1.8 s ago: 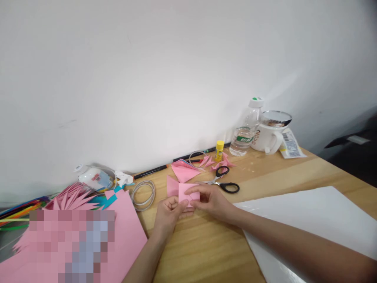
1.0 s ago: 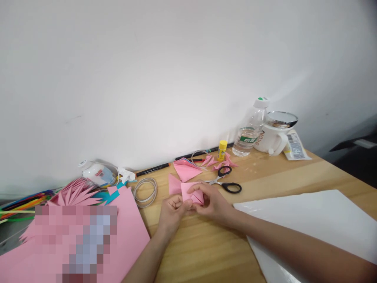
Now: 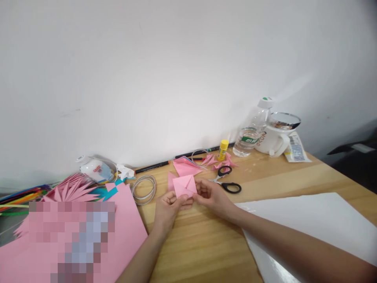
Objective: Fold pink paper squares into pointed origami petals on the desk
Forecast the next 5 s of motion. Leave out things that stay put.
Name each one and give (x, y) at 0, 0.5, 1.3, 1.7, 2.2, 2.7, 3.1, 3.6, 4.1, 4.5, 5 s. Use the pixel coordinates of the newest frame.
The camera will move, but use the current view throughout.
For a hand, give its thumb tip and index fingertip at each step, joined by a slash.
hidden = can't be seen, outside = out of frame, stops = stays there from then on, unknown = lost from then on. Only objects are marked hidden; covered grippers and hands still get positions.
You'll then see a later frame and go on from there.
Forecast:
folded pink origami paper: (185, 187) (183, 187) (183, 187) (185, 188) (187, 188) (190, 192) (190, 190) (189, 191) (187, 195) stops
left hand: (189, 196)/(187, 194) (187, 195)/(186, 193) (187, 194)/(186, 192) (188, 195)/(187, 193) (185, 195)/(188, 189) (186, 195)/(187, 192) (187, 194)/(185, 188) (188, 194)/(189, 197) (188, 194)/(190, 194) (184, 191)/(187, 192) (184, 191)/(183, 185)
right hand: (192, 197)/(188, 187) (193, 198)/(191, 187) (194, 197)/(192, 191) (199, 190)/(197, 187) (196, 191)/(193, 187) (194, 196)/(190, 191) (194, 194)/(193, 185) (194, 191)/(191, 184) (192, 194)/(189, 186) (193, 196)/(189, 185) (192, 199)/(188, 187)

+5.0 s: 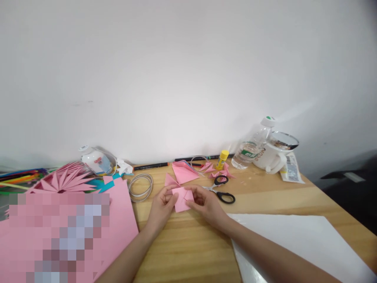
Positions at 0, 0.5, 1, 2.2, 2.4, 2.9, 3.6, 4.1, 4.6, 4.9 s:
folded pink origami paper: (182, 199) (184, 198) (185, 196) (184, 196) (185, 197) (186, 199) (187, 199) (187, 201) (184, 199) (186, 206)
left hand: (181, 194)/(180, 188) (183, 198)/(180, 186) (183, 198)/(180, 187) (182, 195)/(177, 185) (183, 195)/(179, 189) (184, 196)/(182, 194) (183, 195)/(183, 204) (184, 196)/(186, 203) (182, 194)/(181, 197) (184, 196)/(183, 200)

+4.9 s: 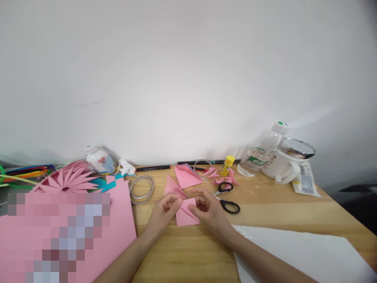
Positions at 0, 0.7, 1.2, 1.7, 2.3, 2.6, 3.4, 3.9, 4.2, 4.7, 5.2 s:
folded pink origami paper: (187, 213) (189, 202) (187, 207) (185, 202) (181, 196) (181, 197) (182, 200) (184, 201) (186, 201) stops
left hand: (185, 203)/(183, 206) (189, 208)/(185, 213) (184, 205)/(187, 210) (182, 201)/(188, 204) (181, 202)/(186, 197) (182, 202)/(186, 196) (186, 207)/(192, 203) (188, 210)/(193, 203) (187, 209)/(186, 203) (186, 210)/(185, 202) (183, 206)/(182, 201)
right hand: (189, 205)/(190, 194) (194, 199)/(197, 188) (193, 202)/(189, 203) (199, 210)/(184, 204) (190, 212)/(180, 208) (191, 213)/(179, 210) (191, 209)/(185, 209) (190, 208)/(189, 210) (188, 209)/(190, 210) (188, 210)/(183, 209) (189, 208)/(187, 205)

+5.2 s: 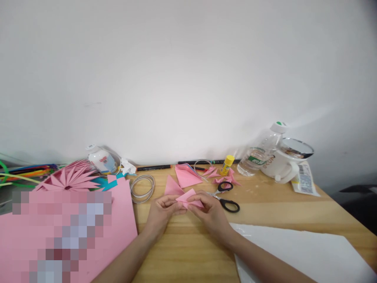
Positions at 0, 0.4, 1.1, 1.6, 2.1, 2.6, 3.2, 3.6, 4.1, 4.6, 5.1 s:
left hand: (183, 204)/(183, 199) (184, 204)/(184, 199) (183, 204)/(183, 201) (181, 202)/(179, 197) (187, 209)/(186, 202) (186, 209)/(185, 205) (188, 212)/(188, 209) (187, 209)/(186, 207) (188, 209)/(186, 207) (184, 203)/(182, 203) (187, 210)/(183, 201)
right hand: (190, 206)/(187, 203) (191, 207)/(188, 204) (191, 206)/(188, 202) (191, 204)/(189, 201) (191, 206)/(188, 203) (189, 209)/(186, 204) (190, 212)/(190, 203) (188, 211)/(191, 194) (189, 210)/(191, 193) (189, 212)/(189, 193) (192, 210)/(188, 201)

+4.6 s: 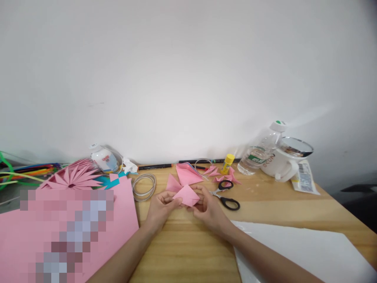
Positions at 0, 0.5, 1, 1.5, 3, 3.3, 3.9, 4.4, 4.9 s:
folded pink origami paper: (187, 196) (190, 198) (191, 198) (190, 196) (186, 212) (187, 212) (188, 217) stops
left hand: (184, 200)/(183, 201) (188, 208)/(184, 199) (186, 203)/(183, 200) (185, 199)/(185, 202) (183, 198)/(184, 207) (183, 199)/(182, 211) (185, 200)/(185, 207) (185, 198)/(186, 209) (184, 198)/(184, 211)
right hand: (189, 209)/(190, 191) (192, 207)/(189, 199) (194, 207)/(190, 200) (188, 205)/(189, 201) (190, 199)/(182, 198) (190, 200)/(182, 199) (186, 210)/(184, 210) (187, 214)/(185, 211) (187, 210)/(184, 210)

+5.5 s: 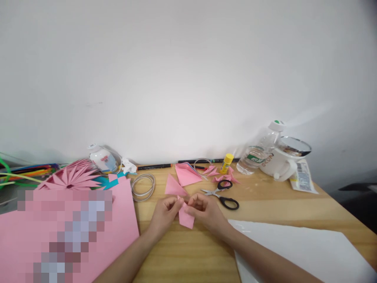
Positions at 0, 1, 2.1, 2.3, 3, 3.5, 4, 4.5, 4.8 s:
left hand: (186, 199)/(181, 214) (192, 209)/(190, 211) (190, 209)/(189, 211) (191, 210)/(189, 212) (191, 214)/(195, 218) (193, 216)/(192, 219) (193, 211)/(189, 215) (191, 206)/(180, 215) (192, 207)/(182, 214)
right hand: (185, 209)/(190, 208) (190, 199)/(189, 202) (191, 197)/(192, 205) (191, 196)/(193, 206) (188, 204)/(191, 202) (190, 198)/(193, 206) (189, 202)/(194, 210) stops

